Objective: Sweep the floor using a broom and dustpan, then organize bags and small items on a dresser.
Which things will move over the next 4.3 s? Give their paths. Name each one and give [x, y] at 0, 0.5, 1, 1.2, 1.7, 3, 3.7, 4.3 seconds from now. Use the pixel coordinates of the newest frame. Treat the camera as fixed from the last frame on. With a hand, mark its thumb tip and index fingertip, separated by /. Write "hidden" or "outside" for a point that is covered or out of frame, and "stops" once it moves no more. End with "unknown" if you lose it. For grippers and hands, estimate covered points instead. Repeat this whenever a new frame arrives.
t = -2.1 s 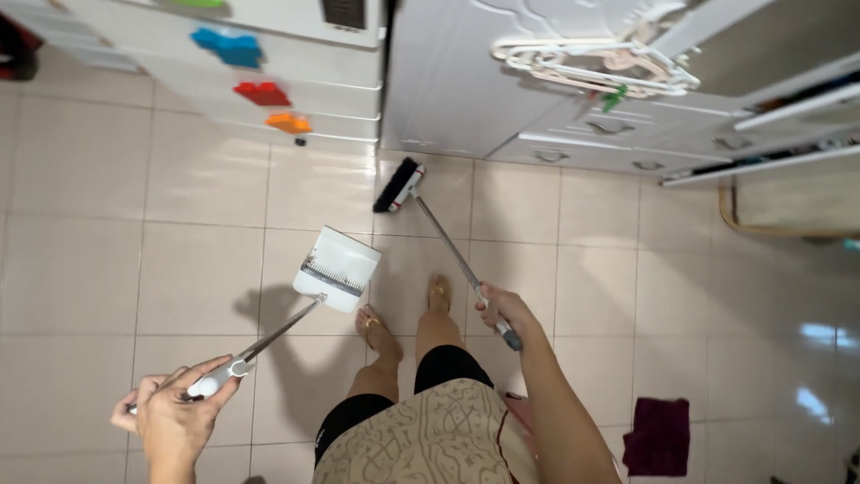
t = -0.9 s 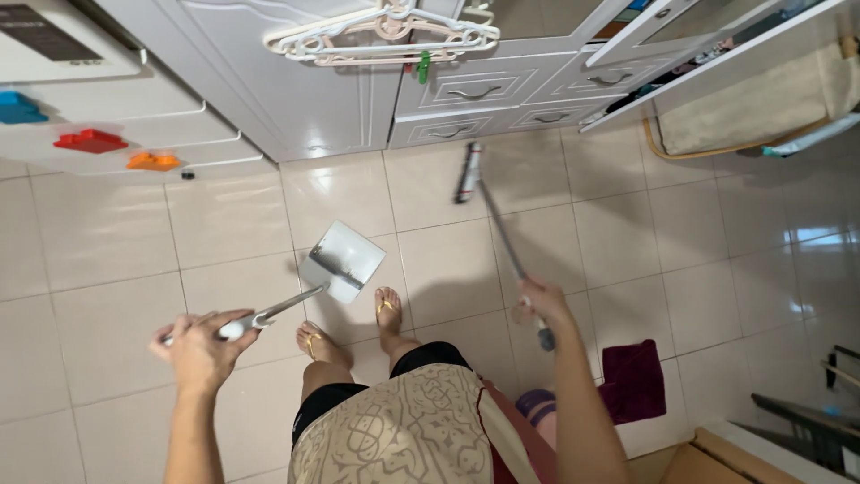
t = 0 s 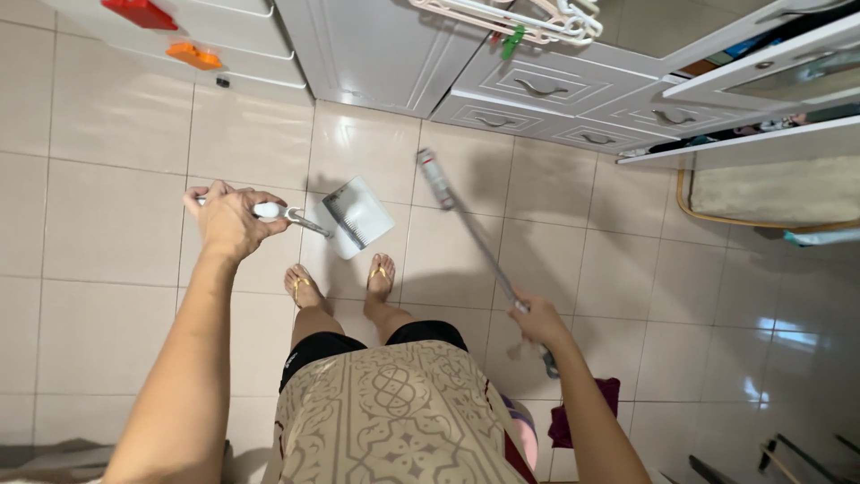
broom with grey handle: [481, 249] [436, 264] [531, 221] [478, 211] [371, 231] [180, 216] [65, 321] [152, 373]
white long-handled dustpan: [352, 219] [347, 219] [310, 215] [282, 223] [223, 231] outside [36, 473] outside
left hand: [286, 227]/[278, 210] [284, 228]/[276, 210] [236, 266]/[226, 245] [213, 270]/[201, 248] [170, 269]/[148, 252] [15, 466]/outside outside outside
right hand: [506, 313]/[506, 288] [482, 324]/[480, 299] [523, 255]/[535, 246] [475, 259]/[480, 250] [418, 281]/[417, 254] [249, 236]/[237, 214] [94, 285]/[89, 276] [147, 327]/[147, 334]

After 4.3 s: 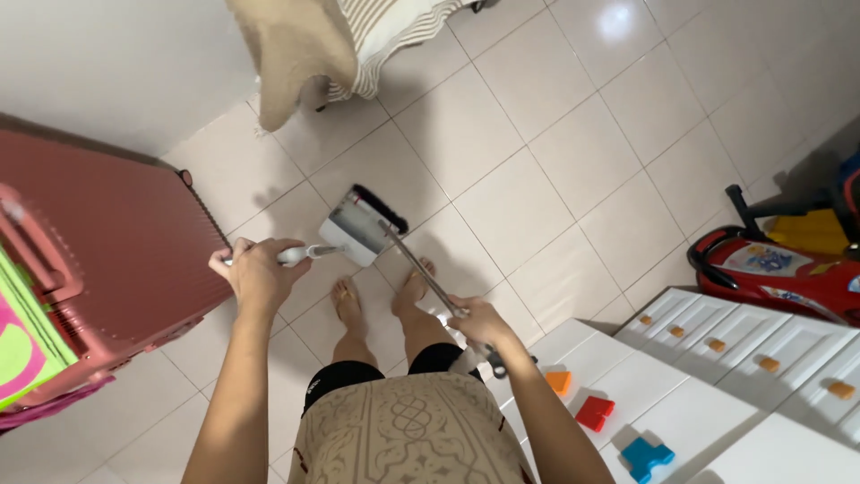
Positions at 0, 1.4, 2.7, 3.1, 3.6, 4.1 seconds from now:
broom with grey handle: [422, 273] outside outside outside outside outside
white long-handled dustpan: [352, 233] outside outside outside outside outside
left hand: [310, 264]/[300, 250] outside outside outside outside outside
right hand: [451, 321]/[447, 296] outside outside outside outside outside

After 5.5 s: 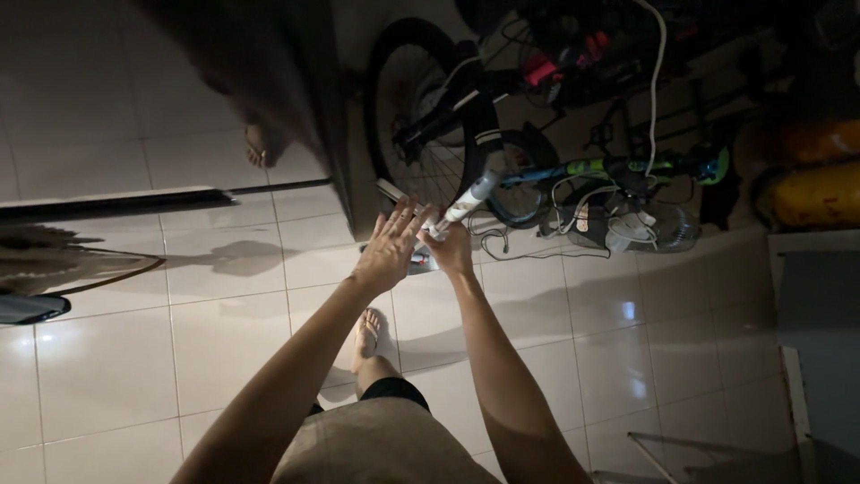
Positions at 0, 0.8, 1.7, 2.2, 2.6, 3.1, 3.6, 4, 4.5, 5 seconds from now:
left hand: [410, 245]/[429, 206] outside unknown
right hand: [418, 233]/[429, 220] outside outside unknown

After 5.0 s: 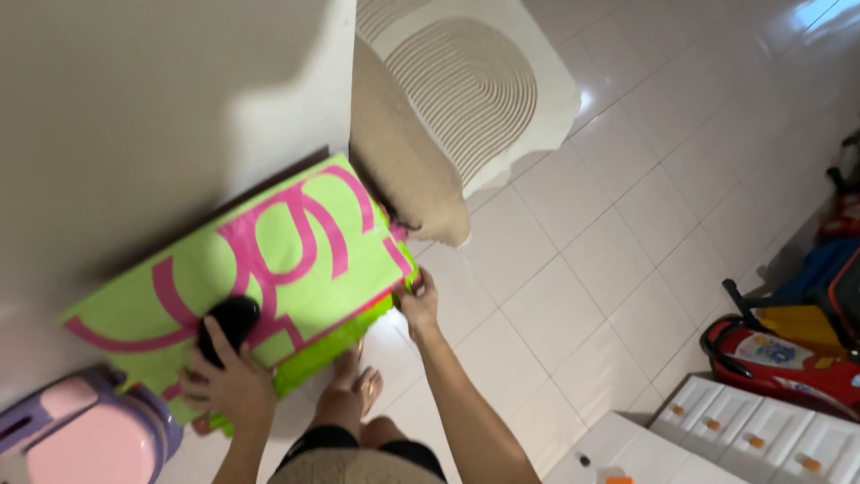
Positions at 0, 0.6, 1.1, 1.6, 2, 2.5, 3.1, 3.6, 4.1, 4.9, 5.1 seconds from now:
pink hard-shell suitcase: [296, 343] [300, 327] [237, 236] stops
stack of folded green shopping bags: [255, 289] [261, 265] [264, 273] [264, 273] [261, 268] [682, 339] outside outside outside outside outside
black hairbrush: [226, 329] [245, 303] [338, 249] [444, 184] [460, 234] [642, 373] outside outside outside hidden hidden
left hand: [248, 345]/[211, 324] [260, 322]/[227, 298] [353, 273]/[301, 239] [394, 309]/[368, 237] [327, 303]/[344, 256] [569, 355]/[644, 306] outside outside outside outside outside
right hand: [394, 284]/[413, 267] [402, 261]/[417, 247] [415, 261]/[437, 241] [459, 186]/[452, 194] [473, 244]/[468, 238] [659, 411]/[669, 386] outside outside outside outside outside

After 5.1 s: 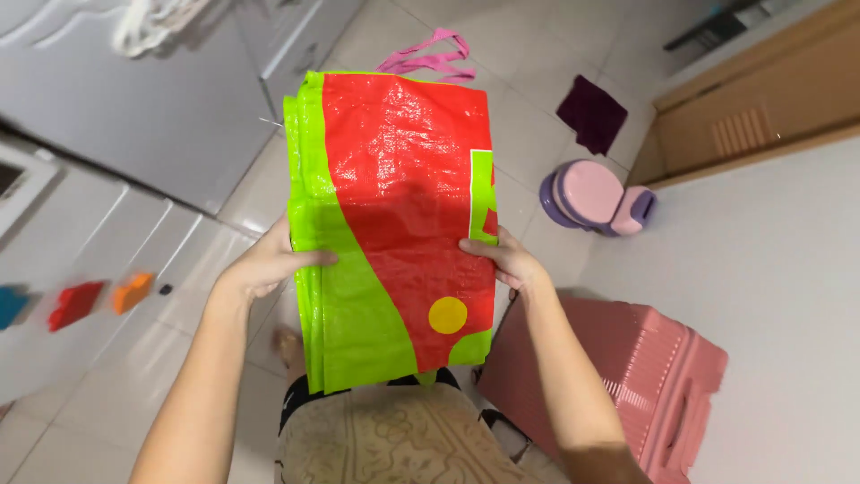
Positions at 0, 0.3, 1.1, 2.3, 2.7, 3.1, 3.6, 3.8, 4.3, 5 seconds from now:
stack of folded green shopping bags: [392, 231] [490, 169] outside outside outside outside outside outside outside outside
left hand: [331, 263]/[331, 208] [408, 189]/[415, 171] [484, 5]/outside outside outside outside outside outside outside outside
right hand: [463, 245]/[455, 228] [538, 198]/[519, 185] [534, 93]/[521, 89] outside outside outside outside outside outside outside

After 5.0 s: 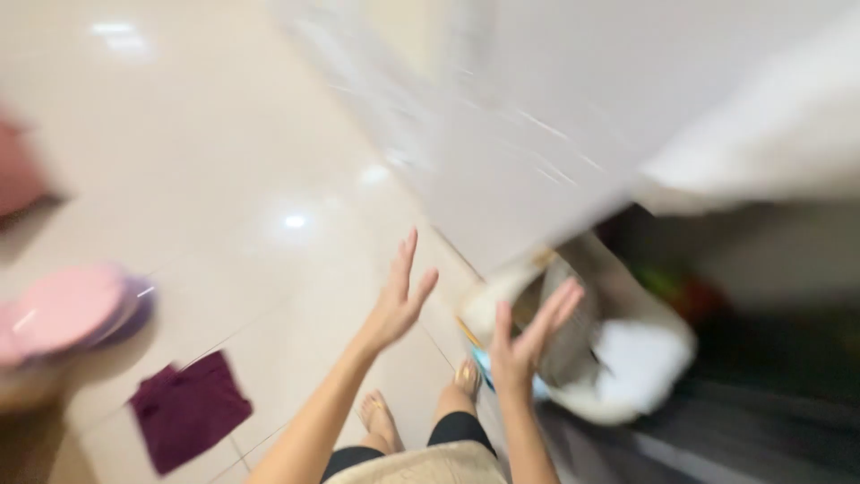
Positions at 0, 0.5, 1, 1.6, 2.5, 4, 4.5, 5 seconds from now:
left hand: [429, 276]/[406, 232] [177, 155]/[131, 135] outside outside outside outside outside outside
right hand: [494, 300]/[562, 281] [261, 159]/[294, 95] outside outside outside outside outside outside

